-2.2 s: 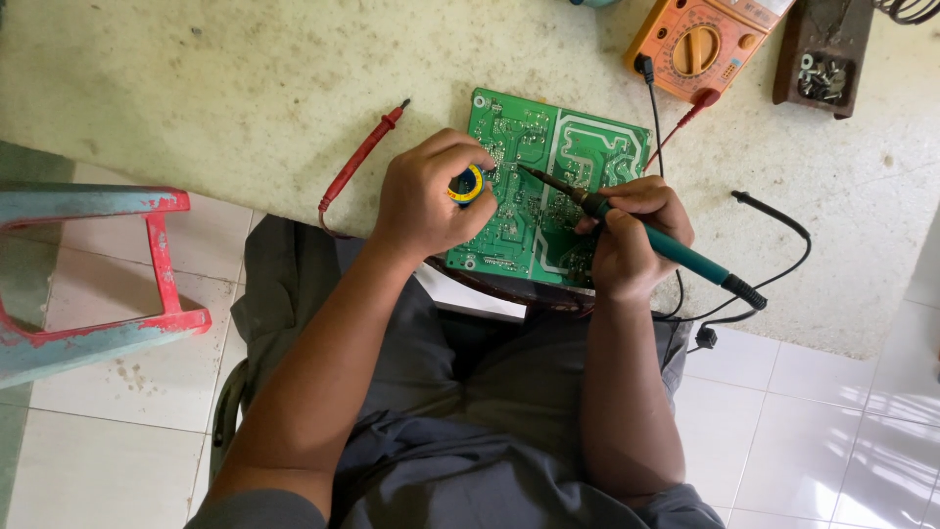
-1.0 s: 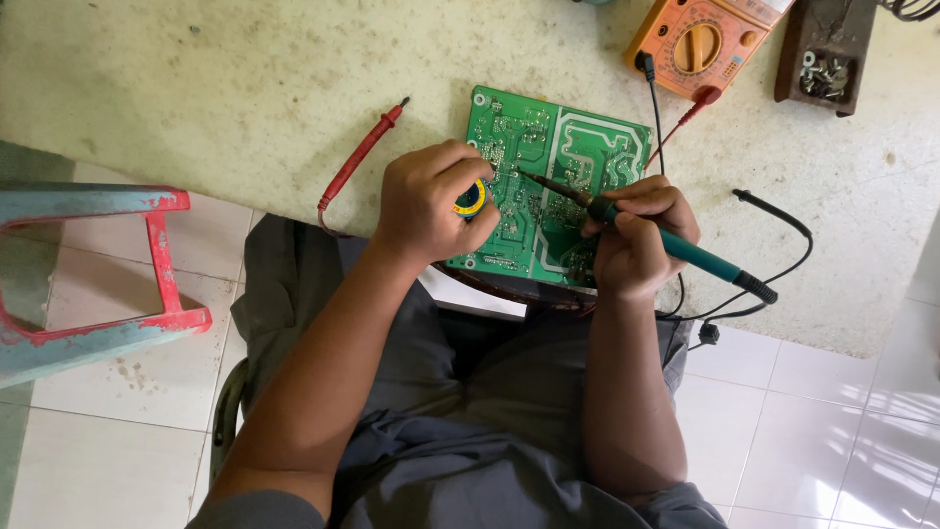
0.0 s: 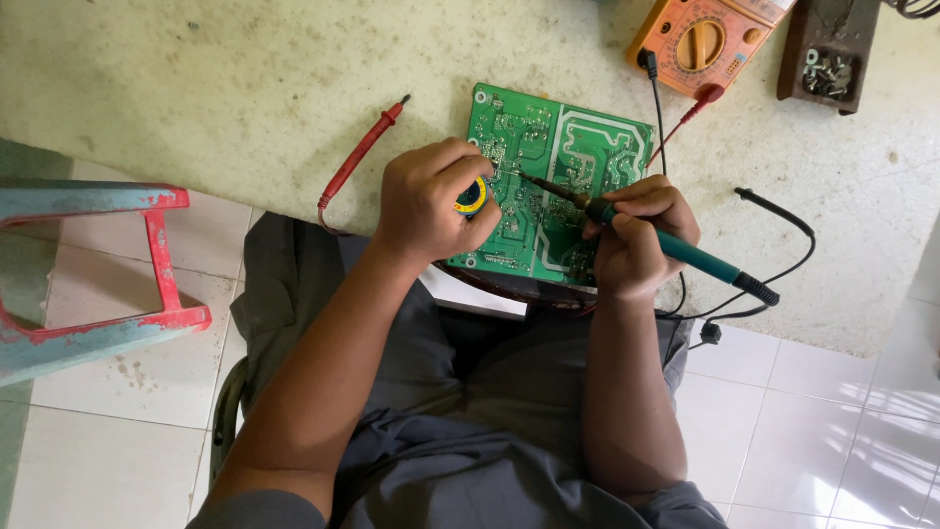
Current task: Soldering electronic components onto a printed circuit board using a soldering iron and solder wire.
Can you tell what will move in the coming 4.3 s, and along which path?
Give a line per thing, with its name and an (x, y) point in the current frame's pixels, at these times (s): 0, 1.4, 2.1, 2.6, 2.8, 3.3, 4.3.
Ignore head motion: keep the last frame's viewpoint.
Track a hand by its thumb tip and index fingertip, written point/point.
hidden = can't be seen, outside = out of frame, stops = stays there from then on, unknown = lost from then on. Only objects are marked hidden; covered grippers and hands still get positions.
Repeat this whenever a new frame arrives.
teal soldering iron: (651, 238) (652, 237) (653, 237) (656, 232) (657, 229) (649, 264) (644, 285)
yellow solder wire spool: (467, 194) (467, 193) (465, 197) (453, 214) (453, 219) stops
left hand: (486, 185)/(491, 176) (487, 185)/(491, 177) (489, 188)/(494, 181) (476, 215)/(486, 204) (475, 227)/(489, 204) (475, 228)/(499, 198) (475, 218)/(491, 197)
right hand: (617, 222)/(627, 221) (617, 220)/(626, 222) (618, 220)/(625, 221) (627, 219)/(632, 215) (647, 219)/(641, 195) (627, 245)/(639, 233) (606, 264)/(611, 257)

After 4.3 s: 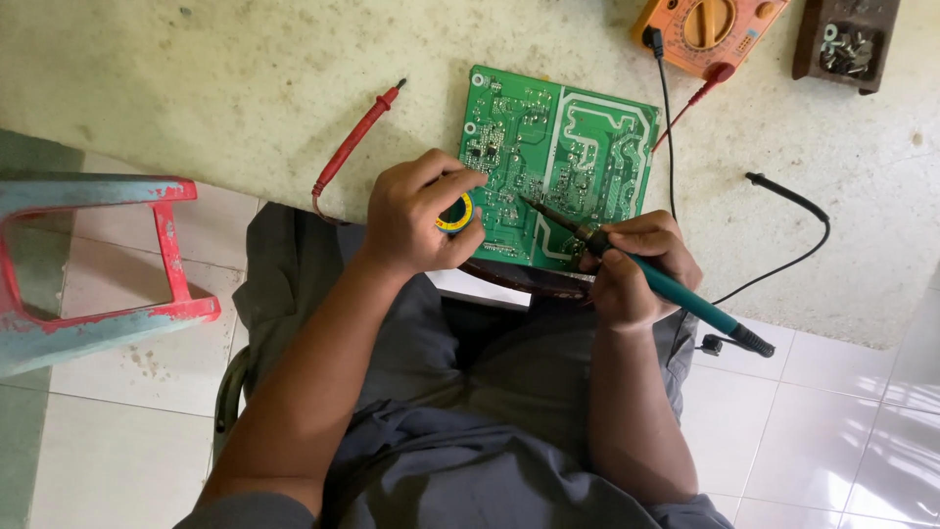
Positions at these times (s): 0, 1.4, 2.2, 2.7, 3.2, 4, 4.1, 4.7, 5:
right hand: (607, 253)/(613, 246) (589, 253)/(598, 248) (591, 250)/(599, 247) (624, 253)/(635, 259) (622, 254)/(636, 258) (613, 254)/(627, 258) stops

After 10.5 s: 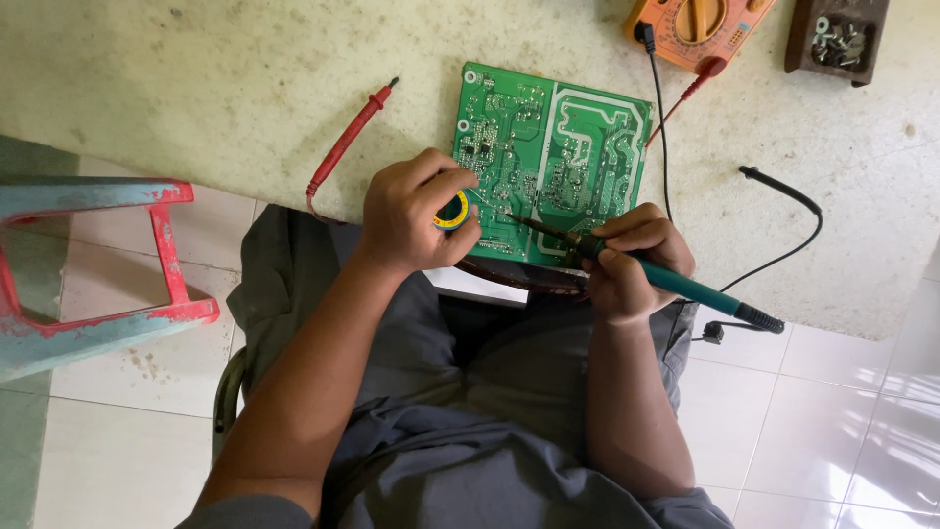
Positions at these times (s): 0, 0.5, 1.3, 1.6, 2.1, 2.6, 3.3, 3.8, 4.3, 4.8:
yellow solder wire spool: (449, 209) (448, 214) (449, 212) (450, 212) (450, 212) (449, 212) (451, 215) (452, 214) (451, 214) (460, 238)
left hand: (473, 203)/(478, 187) (472, 208)/(479, 192) (473, 208)/(480, 193) (473, 207)/(477, 194) (474, 209)/(479, 193) (474, 207)/(479, 194) (475, 212)/(483, 190) (473, 213)/(483, 192) (474, 212)/(484, 192) (486, 230)/(492, 214)
right hand: (606, 249)/(620, 253) (615, 254)/(629, 257) (609, 254)/(621, 255) (608, 254)/(621, 255) (607, 254)/(621, 257) (609, 253)/(622, 256) (620, 255)/(634, 259) (611, 258)/(625, 260) (611, 258)/(627, 260) (647, 265)/(662, 252)

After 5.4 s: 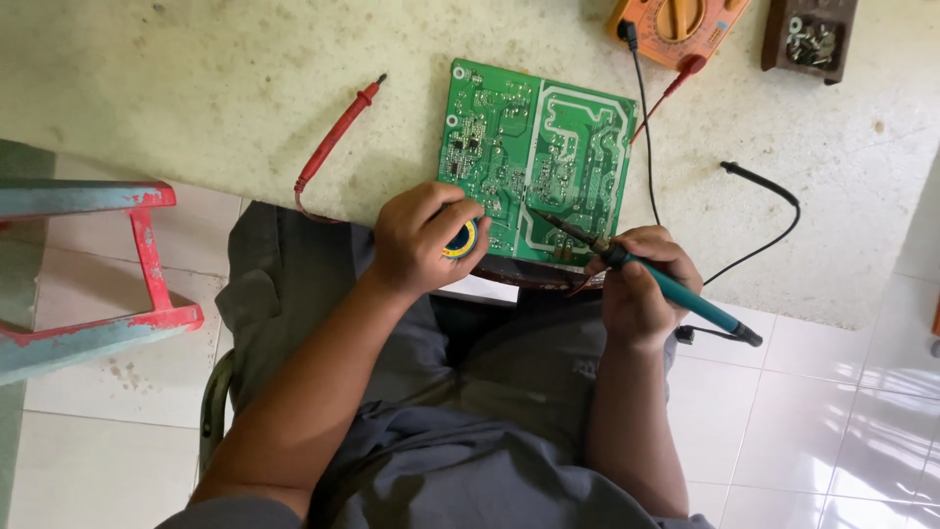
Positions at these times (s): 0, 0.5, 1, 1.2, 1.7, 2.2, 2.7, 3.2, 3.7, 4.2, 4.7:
teal soldering iron: (646, 276) (643, 288) (639, 289) (639, 288) (639, 287) (639, 287) (637, 286) (654, 272) (623, 261) (618, 260) (615, 260)
yellow solder wire spool: (457, 237) (456, 237) (457, 237) (457, 236) (457, 237) (437, 232) (422, 175) (423, 176) (433, 181) stops
left hand: (482, 214)/(484, 211) (483, 214)/(480, 215) (482, 215)/(479, 216) (482, 215)/(479, 216) (481, 215)/(478, 216) (466, 211)/(462, 210) (457, 166)/(446, 165) (462, 172)/(446, 167) (469, 175)/(453, 170) stops
right hand: (629, 268)/(628, 250) (606, 269)/(616, 272) (604, 268)/(614, 271) (603, 267)/(613, 270) (603, 264)/(612, 269) (602, 267)/(613, 270) (601, 268)/(613, 271) (635, 256)/(643, 259) (593, 238)/(605, 246) (588, 237)/(601, 245) (580, 237)/(596, 243)

